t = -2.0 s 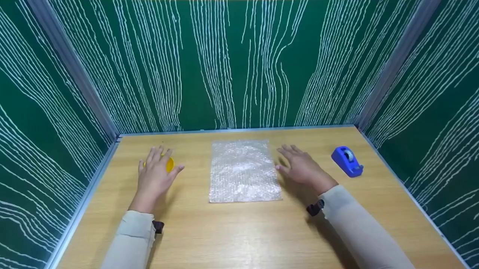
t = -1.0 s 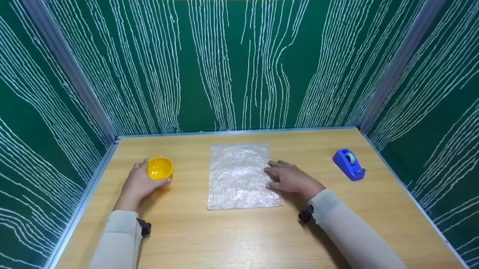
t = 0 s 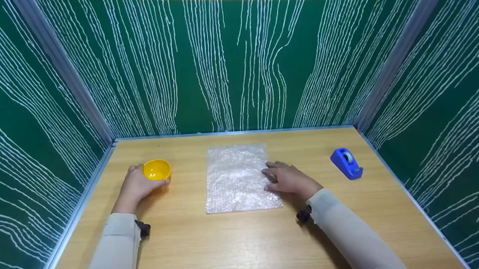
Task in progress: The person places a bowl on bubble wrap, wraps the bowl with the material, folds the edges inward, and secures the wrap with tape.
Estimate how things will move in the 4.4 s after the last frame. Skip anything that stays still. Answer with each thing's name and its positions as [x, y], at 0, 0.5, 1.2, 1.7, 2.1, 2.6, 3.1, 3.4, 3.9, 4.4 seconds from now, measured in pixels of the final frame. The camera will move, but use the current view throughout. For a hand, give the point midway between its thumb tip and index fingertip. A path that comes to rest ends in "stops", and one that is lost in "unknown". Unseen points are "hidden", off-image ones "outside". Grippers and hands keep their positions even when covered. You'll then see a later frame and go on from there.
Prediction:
yellow bowl: [157, 170] [171, 163] [218, 163] [233, 168] stops
left hand: [168, 172] [183, 164] [229, 163] [244, 169] stops

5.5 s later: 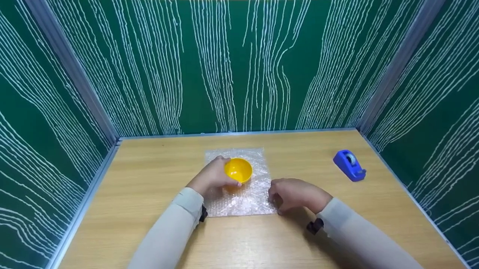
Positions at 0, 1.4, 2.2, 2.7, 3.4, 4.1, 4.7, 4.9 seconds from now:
bubble wrap sheet: [242, 188] [237, 187] [234, 185] [233, 184] [233, 182] stops
left hand: [247, 174] [245, 171] [244, 170] [243, 158] [244, 163] stops
right hand: [284, 207] [274, 181] [258, 166] [250, 161] [249, 159] [271, 151] stops

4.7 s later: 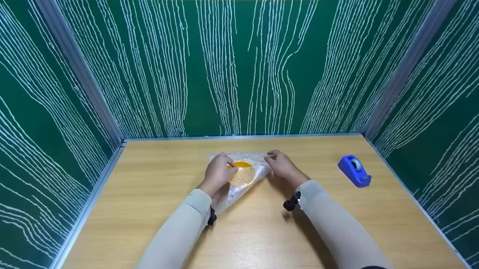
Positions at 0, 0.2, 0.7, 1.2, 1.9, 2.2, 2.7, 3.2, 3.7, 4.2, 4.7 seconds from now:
bubble wrap sheet: [238, 183] [238, 183] [238, 182] [239, 181] [236, 184] [235, 185] [236, 184] [230, 186] stops
left hand: [246, 168] [246, 168] [246, 168] [246, 168] [246, 167] [246, 167] [246, 166] [233, 155] [217, 153] [221, 158] [227, 149]
right hand: [276, 154] [276, 153] [277, 148] [273, 146] [254, 162] [253, 169] [252, 180] [254, 182] stops

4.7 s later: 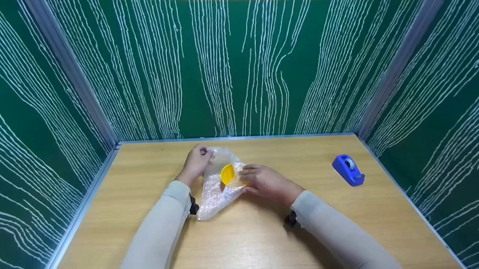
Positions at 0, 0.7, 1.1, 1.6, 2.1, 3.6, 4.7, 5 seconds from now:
bubble wrap sheet: [222, 185] [231, 187] [233, 188] [234, 188] [233, 186] [227, 185] [233, 182] [234, 182]
left hand: [222, 150] [247, 164] [252, 174] [250, 177] [247, 179] [217, 216] [237, 182] [243, 174]

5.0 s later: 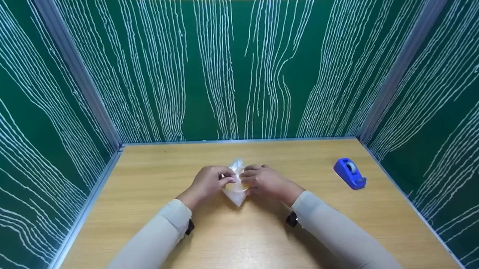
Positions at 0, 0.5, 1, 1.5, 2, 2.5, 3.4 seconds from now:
left hand: [245, 177] [246, 178] [243, 169] [242, 173] [246, 179] [246, 186] [246, 187]
right hand: [253, 187] [253, 188] [252, 188] [252, 184] [252, 185] [258, 179] [348, 151]

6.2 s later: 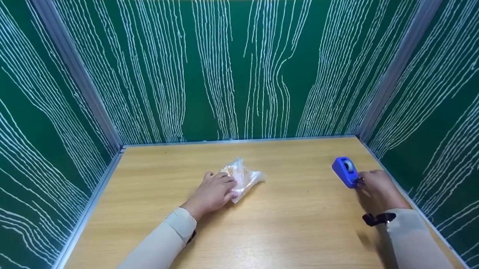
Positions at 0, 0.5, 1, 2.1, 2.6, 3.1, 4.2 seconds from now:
strip of clear tape: hidden [356, 177] [356, 178] [358, 182] [358, 183] [350, 181] [239, 170]
right hand: [376, 172] [374, 176] [372, 177] [369, 186] [368, 188] [360, 184] [251, 171]

